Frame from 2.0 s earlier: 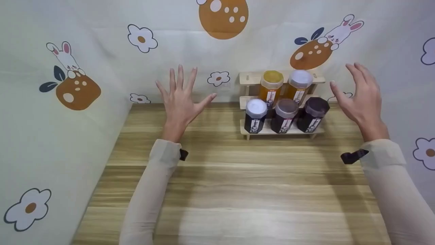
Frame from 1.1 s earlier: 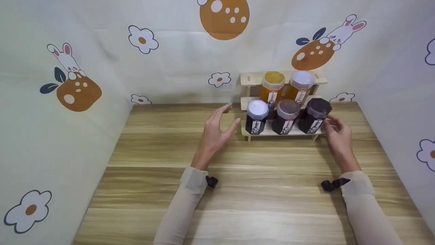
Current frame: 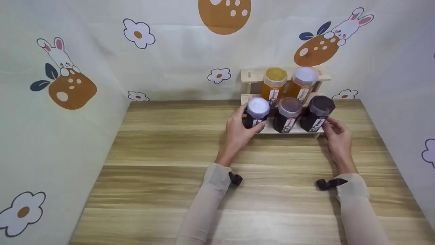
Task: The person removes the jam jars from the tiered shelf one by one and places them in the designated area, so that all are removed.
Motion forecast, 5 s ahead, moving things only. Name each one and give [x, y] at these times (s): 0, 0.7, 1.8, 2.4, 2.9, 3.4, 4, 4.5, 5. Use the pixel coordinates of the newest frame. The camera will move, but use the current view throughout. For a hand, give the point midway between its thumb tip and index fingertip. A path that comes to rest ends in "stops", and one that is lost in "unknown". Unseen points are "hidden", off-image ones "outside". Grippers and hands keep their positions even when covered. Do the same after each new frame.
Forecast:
dark jam jar with white lid: [256, 114] [224, 106] [224, 104] [225, 100] stops
dark red jam jar with brown lid: [287, 115] [287, 115] [287, 115] [287, 115] [287, 115] [287, 115] [286, 115] [287, 116] [279, 121]
left hand: [254, 114] [223, 106] [222, 104] [225, 104] [223, 88] [265, 104] [283, 118] [285, 118] [277, 124]

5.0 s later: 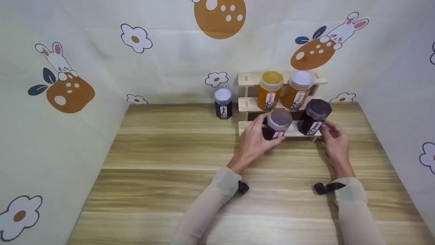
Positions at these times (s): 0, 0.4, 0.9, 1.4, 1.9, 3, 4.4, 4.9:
dark red jam jar with brown lid: [277, 125] [244, 114] [211, 111] [202, 113] [202, 107] [202, 105] stops
left hand: [274, 127] [242, 116] [210, 114] [202, 114] [201, 109] [201, 110] [302, 115] [311, 118]

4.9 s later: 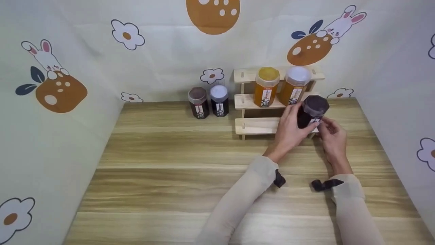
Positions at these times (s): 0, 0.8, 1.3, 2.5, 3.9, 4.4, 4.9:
dark purple jam jar with dark lid: [312, 113] [306, 118] [279, 119] [205, 110] [180, 107] [178, 104] [177, 104]
left hand: [308, 114] [302, 119] [277, 119] [201, 110] [176, 109] [172, 106] [170, 107]

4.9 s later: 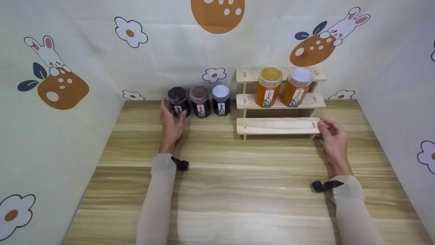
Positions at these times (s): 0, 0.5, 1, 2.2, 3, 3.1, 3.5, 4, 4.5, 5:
orange jam jar with yellow lid: [268, 87] [268, 87] [268, 87] [268, 87] [261, 93] [257, 94] [241, 95] [220, 99] [223, 113] [222, 114]
left hand: [172, 106] [168, 99] [213, 98] [263, 91] [257, 99] [253, 100] [238, 100] [221, 105] [220, 119] [220, 121]

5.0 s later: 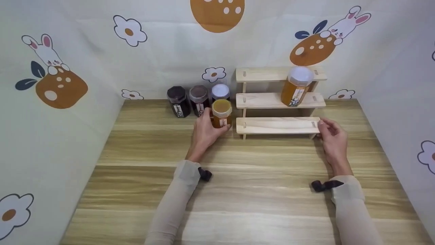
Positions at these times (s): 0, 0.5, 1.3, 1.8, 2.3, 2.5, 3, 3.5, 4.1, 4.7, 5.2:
orange jam jar with white lid: [297, 86] [297, 86] [297, 86] [297, 86] [297, 86] [297, 86] [296, 86] [297, 85] [295, 86] [275, 97] [250, 97]
left hand: [219, 121] [219, 121] [219, 109] [248, 100] [278, 97] [284, 95] [290, 92] [290, 92] [291, 93] [273, 104] [248, 104]

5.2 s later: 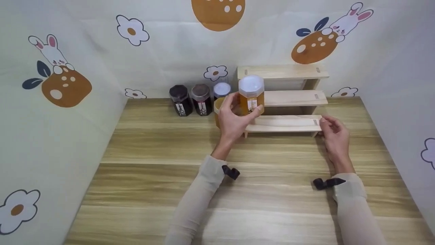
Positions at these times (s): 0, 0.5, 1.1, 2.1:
orange jam jar with white lid: [251, 95] [222, 88] [194, 95] [199, 115]
left hand: [249, 102] [221, 94] [193, 99] [196, 120]

